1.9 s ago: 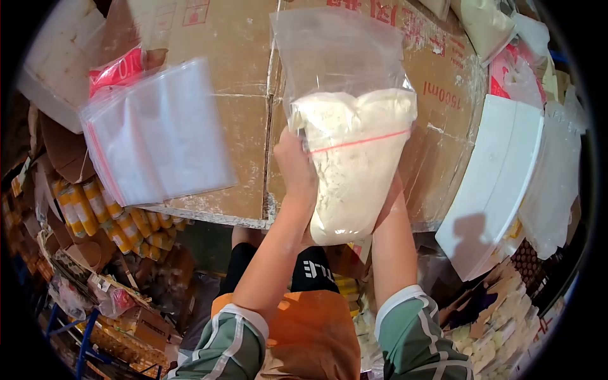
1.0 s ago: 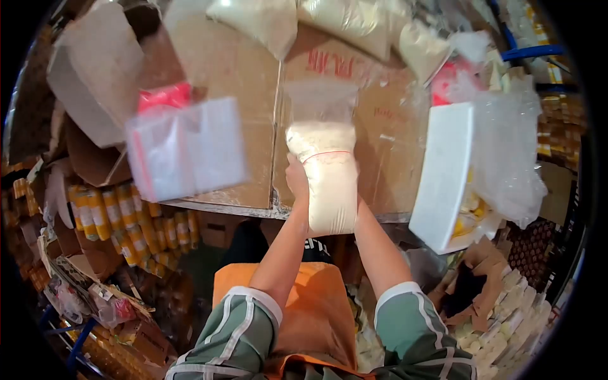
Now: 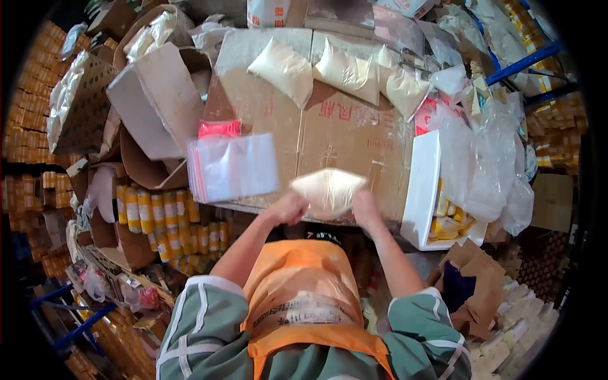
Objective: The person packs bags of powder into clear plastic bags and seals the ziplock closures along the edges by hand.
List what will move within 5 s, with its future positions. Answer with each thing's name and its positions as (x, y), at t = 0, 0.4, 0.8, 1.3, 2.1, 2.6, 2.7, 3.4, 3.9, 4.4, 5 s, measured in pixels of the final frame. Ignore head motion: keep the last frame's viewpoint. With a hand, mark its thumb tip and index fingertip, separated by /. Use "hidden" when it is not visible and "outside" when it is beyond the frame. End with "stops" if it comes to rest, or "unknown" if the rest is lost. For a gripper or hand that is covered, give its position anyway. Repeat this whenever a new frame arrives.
bag of cream powder: (329, 191) (327, 194) (334, 179) (333, 170) (327, 180) (332, 174) (328, 173) (317, 178) (323, 184) stops
clear ziplock bag: (329, 189) (327, 194) (334, 181) (333, 172) (327, 182) (332, 176) (328, 175) (316, 180) (323, 185) stops
left hand: (305, 207)/(301, 217) (302, 205)/(301, 202) (304, 185)/(305, 183) (316, 164)/(313, 152) (301, 169)/(300, 168) (319, 173)/(315, 173) (317, 173)/(312, 174) (281, 179)/(292, 172) (283, 186)/(281, 183) (288, 183)/(285, 188) (301, 164)/(300, 169)
right hand: (352, 198)/(353, 205) (351, 214)/(349, 212) (365, 189)/(363, 189) (359, 169)/(359, 175) (354, 181)/(355, 176) (327, 196)/(330, 186) (320, 197)/(325, 186) (350, 192)/(348, 187) (362, 198)/(361, 198) (352, 208)/(355, 206) (349, 184)/(355, 183)

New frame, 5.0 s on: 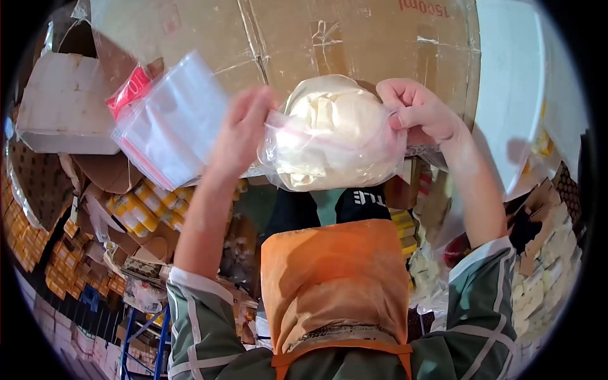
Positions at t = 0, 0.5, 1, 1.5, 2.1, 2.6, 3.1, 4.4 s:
bag of cream powder: (331, 131) (370, 114) (379, 112) (393, 116) (389, 114) (387, 118) (369, 116) (349, 87)
clear ziplock bag: (331, 138) (371, 103) (385, 104) (401, 109) (400, 105) (394, 112) (374, 105) (356, 105)
left hand: (254, 101)/(260, 110) (377, 111)/(362, 50) (404, 57)/(380, 57) (413, 84)/(401, 70) (419, 73)/(405, 70) (421, 78)/(407, 67) (407, 107)/(389, 99) (363, 131)/(362, 118)
right hand: (392, 122)/(405, 112) (403, 101)/(406, 59) (410, 85)/(407, 75) (441, 81)/(439, 78) (445, 75)/(444, 78) (436, 75)/(438, 80) (422, 106)/(429, 111) (387, 123)/(395, 121)

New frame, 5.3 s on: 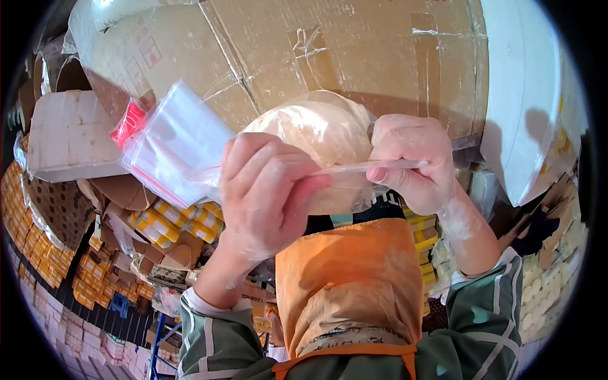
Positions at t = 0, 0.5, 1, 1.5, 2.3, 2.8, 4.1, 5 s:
bag of cream powder: (313, 142) (301, 151) (289, 158) (274, 158) (247, 164) (247, 163) (268, 57) (322, 114)
clear ziplock bag: (321, 161) (306, 167) (289, 163) (273, 167) (239, 172) (242, 169) (265, 52) (318, 107)
left hand: (318, 171)/(309, 167) (286, 180)/(283, 167) (282, 161)/(277, 155) (213, 169)/(207, 170) (232, 192)/(227, 180) (211, 179)/(214, 176) (299, 89)/(255, 61) (312, 150)/(327, 131)
right hand: (367, 174)/(378, 173) (362, 160)/(358, 158) (318, 156)/(312, 150) (318, 162)/(330, 156) (252, 175)/(248, 165) (274, 158)/(276, 154) (312, 70)/(329, 23) (354, 150)/(354, 102)

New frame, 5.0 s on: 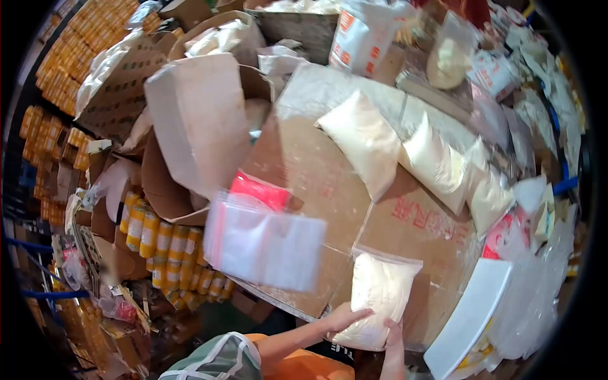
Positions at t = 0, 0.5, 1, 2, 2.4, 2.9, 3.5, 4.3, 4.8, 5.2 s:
bag of cream powder: (378, 297) (116, 19) hidden hidden hidden hidden hidden hidden hidden hidden
clear ziplock bag: (379, 294) (115, 18) hidden hidden hidden hidden hidden hidden hidden hidden
clear ziplock bag: hidden hidden (261, 241) outside outside outside outside hidden hidden hidden
left hand: (369, 309)/(370, 305) (93, 74)/(107, 69) (251, 260)/(233, 242) outside outside outside outside unknown
right hand: (385, 318)/(390, 300) (128, 6)/outside (283, 297)/(282, 295) outside/(337, 367) outside outside outside unknown

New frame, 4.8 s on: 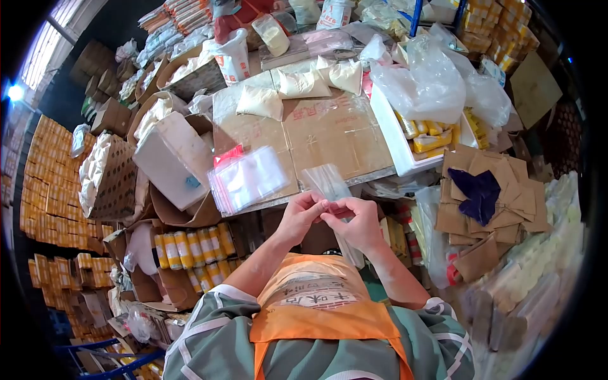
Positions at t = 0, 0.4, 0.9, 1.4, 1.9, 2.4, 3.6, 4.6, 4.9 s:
clear ziplock bag: (333, 201) (308, 198) (272, 184) (253, 162) (249, 161) (255, 167) (351, 189) (325, 186) (281, 178)
left hand: (325, 200)/(326, 206) (298, 178)/(298, 184) (277, 154)/(283, 157) (272, 156)/(272, 164) (267, 158)/(270, 164) (270, 163)/(269, 170) (368, 233)/(363, 232) (315, 205)/(302, 187) (268, 185)/(272, 176)
right hand: (330, 210)/(330, 205) (306, 188)/(307, 188) (282, 163)/(283, 157) (279, 162)/(280, 161) (271, 156)/(274, 158) (277, 157)/(278, 161) (361, 236)/(358, 237) (325, 211)/(321, 206) (296, 193)/(292, 188)

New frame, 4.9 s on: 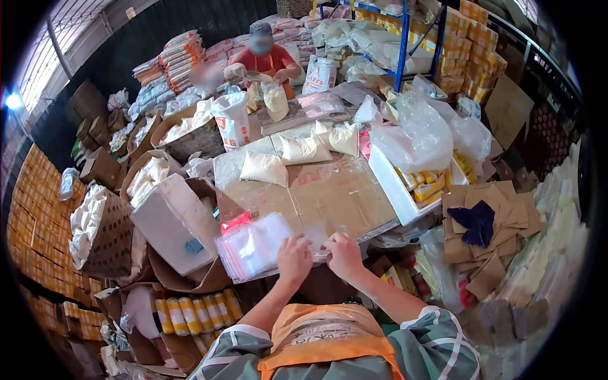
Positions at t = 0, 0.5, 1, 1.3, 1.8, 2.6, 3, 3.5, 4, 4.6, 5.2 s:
clear ziplock bag: (316, 242) (293, 257) (305, 208) (296, 203) (271, 208) (241, 248) (233, 341) (252, 331) (257, 279) (252, 253) (273, 214)
bag of cream powder: (265, 168) (265, 168) (265, 168) (265, 168) (265, 168) (265, 168) (265, 168) (262, 168) (286, 184) (315, 218) (317, 218)
left hand: (305, 250)/(308, 241) (286, 247)/(288, 245) (279, 226)/(281, 219) (275, 217)/(274, 210) (251, 226)/(249, 226) (216, 265)/(216, 262) (267, 353)/(263, 354) (251, 344)/(257, 349) (254, 298)/(261, 301) (241, 271)/(246, 269) (277, 241)/(272, 238)
right hand: (332, 254)/(327, 251) (298, 237)/(296, 236) (296, 214)/(295, 210) (298, 211)/(300, 210) (308, 202)/(308, 200) (270, 244)/(270, 242) (278, 219)/(277, 212) (264, 175)/(262, 168) (292, 184)/(294, 184) (316, 215)/(317, 207) (309, 219)/(315, 197)

